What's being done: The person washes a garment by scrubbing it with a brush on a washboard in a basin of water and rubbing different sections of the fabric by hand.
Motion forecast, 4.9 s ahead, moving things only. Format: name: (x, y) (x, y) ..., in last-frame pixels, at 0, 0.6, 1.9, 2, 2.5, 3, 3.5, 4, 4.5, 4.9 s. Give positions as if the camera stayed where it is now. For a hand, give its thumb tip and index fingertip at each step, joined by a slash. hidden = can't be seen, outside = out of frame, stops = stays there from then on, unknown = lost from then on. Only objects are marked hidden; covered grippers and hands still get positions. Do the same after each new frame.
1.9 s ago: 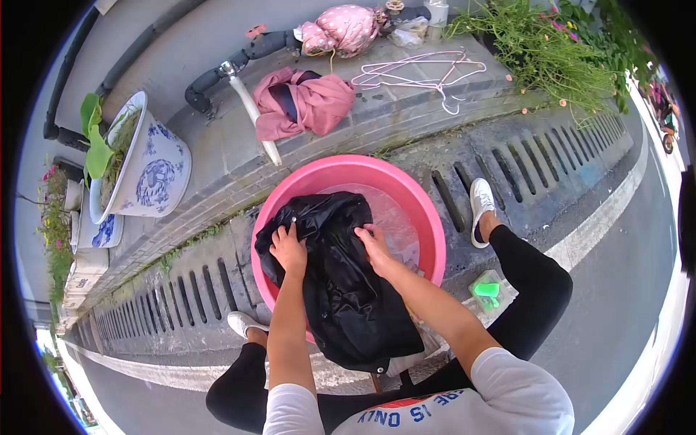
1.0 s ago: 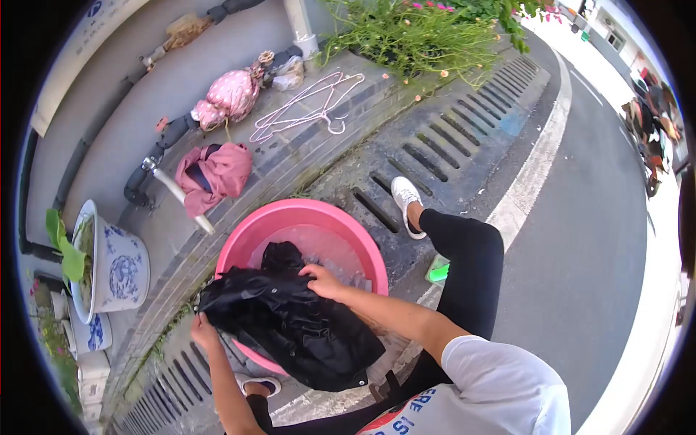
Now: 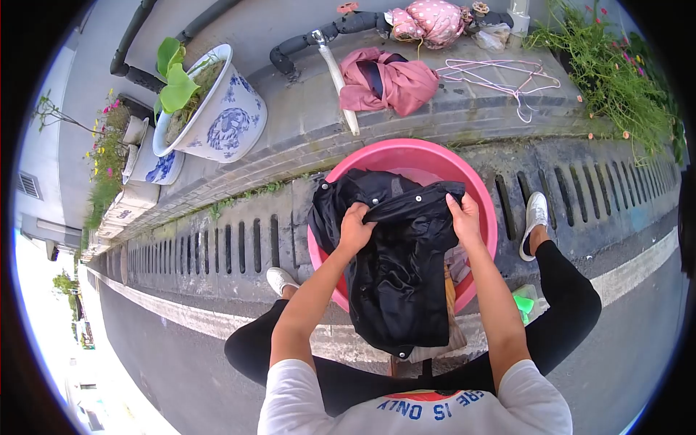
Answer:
black garment with snap buttons: (391, 259) (361, 253) (370, 256) (370, 259) (387, 256) (388, 255) (374, 257) (372, 262) stops
green soap bar: (524, 303) (524, 303) (524, 303) (524, 303) hidden hidden hidden (555, 196) (423, 305) (396, 303)
left hand: (373, 222)/(372, 210) (300, 143)/(303, 149) (401, 250)/(394, 230) (408, 285)/(404, 264) (418, 340)/(422, 332) (422, 343)/(435, 323) (414, 346)/(430, 327) (420, 350)/(435, 332) (416, 359)/(429, 337) (409, 352)/(414, 342)
right hand: (447, 195)/(442, 191) (387, 231)/(393, 220) (413, 279)/(405, 261) (445, 252)/(440, 243) (555, 296)/(553, 293) (516, 306)/(520, 298) (521, 318)/(524, 310) (557, 192)/(556, 176) (430, 318)/(406, 311) (400, 313)/(396, 293)

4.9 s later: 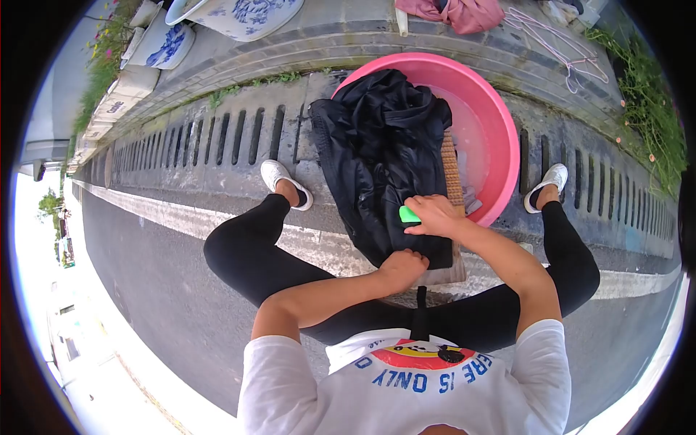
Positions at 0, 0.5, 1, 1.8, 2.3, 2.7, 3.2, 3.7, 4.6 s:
green soap bar: (411, 214) (426, 195) (433, 199) (440, 191) (443, 196) (445, 199) (428, 167) (460, 168) (430, 208)
left hand: (409, 274)/(416, 264) (413, 281)/(420, 266) (416, 269)/(422, 258) (417, 228)/(418, 222) (419, 221)/(416, 223) (410, 223)/(408, 224) (392, 227)/(386, 232) (432, 214)/(423, 192) (457, 261)/(460, 252)
right hand: (410, 228)/(411, 204) (428, 207)/(428, 198) (437, 211)/(434, 200) (435, 195)/(441, 195) (430, 251)/(436, 241) (443, 197)/(450, 192) (419, 159)/(428, 156) (445, 144)/(442, 159) (419, 227)/(418, 207)

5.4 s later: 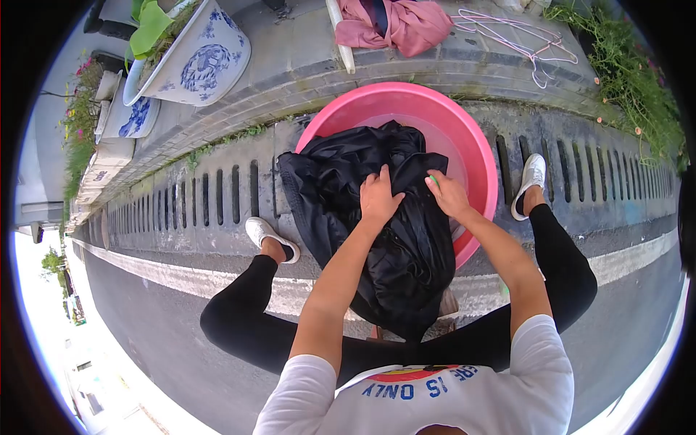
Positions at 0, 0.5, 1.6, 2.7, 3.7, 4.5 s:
black garment with snap buttons: (381, 223) (372, 224) (370, 234) stops
green soap bar: (434, 182) hidden (476, 267) (457, 225) (403, 188) (415, 212)
left hand: (398, 192)/(385, 168) (348, 285)/(370, 259) (363, 285)/(399, 262) (384, 275)/(394, 243) (359, 230)/(355, 230) (370, 232)/(361, 221)
right hand: (427, 181)/(431, 171) (420, 237)/(415, 221) (447, 247)/(454, 249) (428, 198)/(434, 196) (419, 195)/(417, 187) (430, 214)/(427, 206)

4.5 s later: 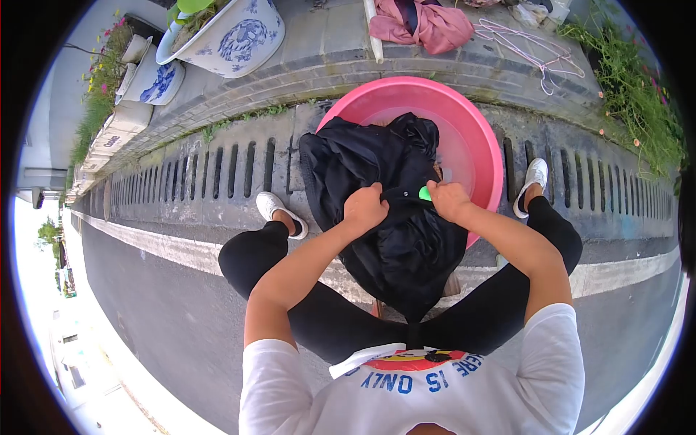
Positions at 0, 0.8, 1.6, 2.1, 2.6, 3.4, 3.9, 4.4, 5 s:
black garment with snap buttons: (386, 207) (387, 205) (383, 207) (388, 189) (383, 192) (379, 201) (380, 189) (395, 181) (398, 182)
green soap bar: (426, 194) (437, 222) (415, 186) (430, 222) (422, 272) (447, 201) (536, 193) (533, 300) (524, 275)
left hand: (385, 204)/(378, 194) (391, 126)/(386, 118) (391, 132)/(390, 123) (395, 72)/(385, 62) (409, 302)/(414, 291) (411, 300)/(414, 283) (392, 219)/(400, 219) (369, 192)/(382, 190) (410, 227)/(418, 224)
right hand: (440, 197)/(438, 189) (447, 215)/(447, 211) (426, 184)/(425, 179) (443, 225)/(439, 216) (423, 282)/(428, 266) (440, 206)/(456, 203) (526, 177)/(527, 178) (524, 276)/(528, 272) (545, 251)/(547, 247)

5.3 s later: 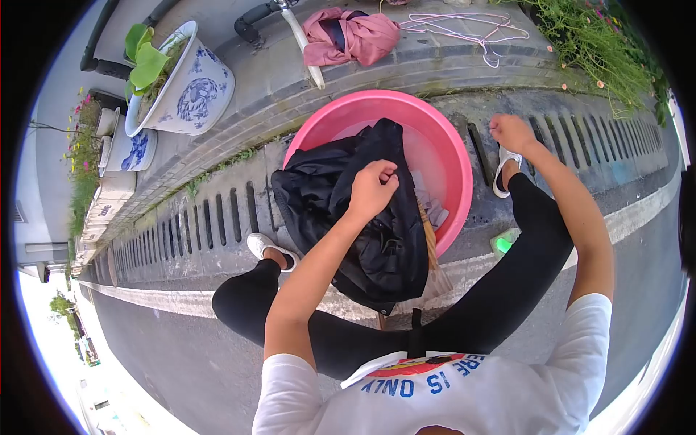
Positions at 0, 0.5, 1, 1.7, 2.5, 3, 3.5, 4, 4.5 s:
black garment with snap buttons: (359, 215) (355, 210) (340, 249) (337, 229) (328, 225) (328, 229) (329, 231) (336, 230) (338, 228)
left hand: (398, 183)/(395, 170) (368, 191)/(365, 175) (319, 172)/(323, 148) (315, 145)/(328, 146) (349, 164)/(366, 164) (345, 169)/(364, 168) (348, 179)/(365, 179) (360, 176)/(377, 179) (331, 148)/(329, 149)
right hand: (493, 134)/(495, 130) (398, 140)/(401, 144) (353, 142)/(359, 146) (347, 135)/(353, 142) (337, 157)/(349, 171) (325, 190)/(344, 196) (322, 188)/(343, 195) (347, 141)/(368, 158) (368, 169)/(373, 155)

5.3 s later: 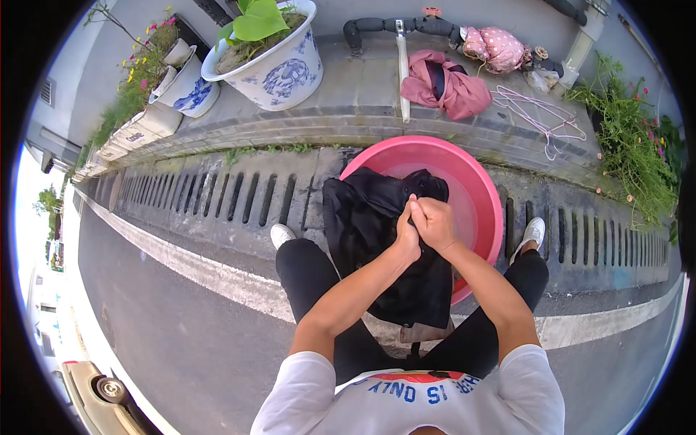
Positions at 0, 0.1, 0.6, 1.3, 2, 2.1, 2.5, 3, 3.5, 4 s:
black garment with snap buttons: (386, 245) (386, 243) (389, 242) (383, 246) (381, 245) (383, 244) (386, 246) (395, 239) (370, 239) (367, 242)
left hand: (411, 195)/(424, 201) (408, 197)/(421, 199) (412, 201)/(422, 206) (414, 201)/(427, 207) (434, 198)/(439, 217) (446, 205)/(432, 207) (407, 188)/(404, 188) (406, 188)/(406, 186) (403, 198)/(418, 202) (414, 201)/(429, 208)
right hand: (412, 201)/(422, 211) (415, 193)/(426, 206) (413, 208)/(423, 218) (417, 201)/(422, 212) (442, 186)/(445, 209) (453, 180)/(451, 200) (431, 219)/(435, 214) (463, 176)/(454, 180) (402, 208)/(412, 218) (408, 208)/(413, 218)

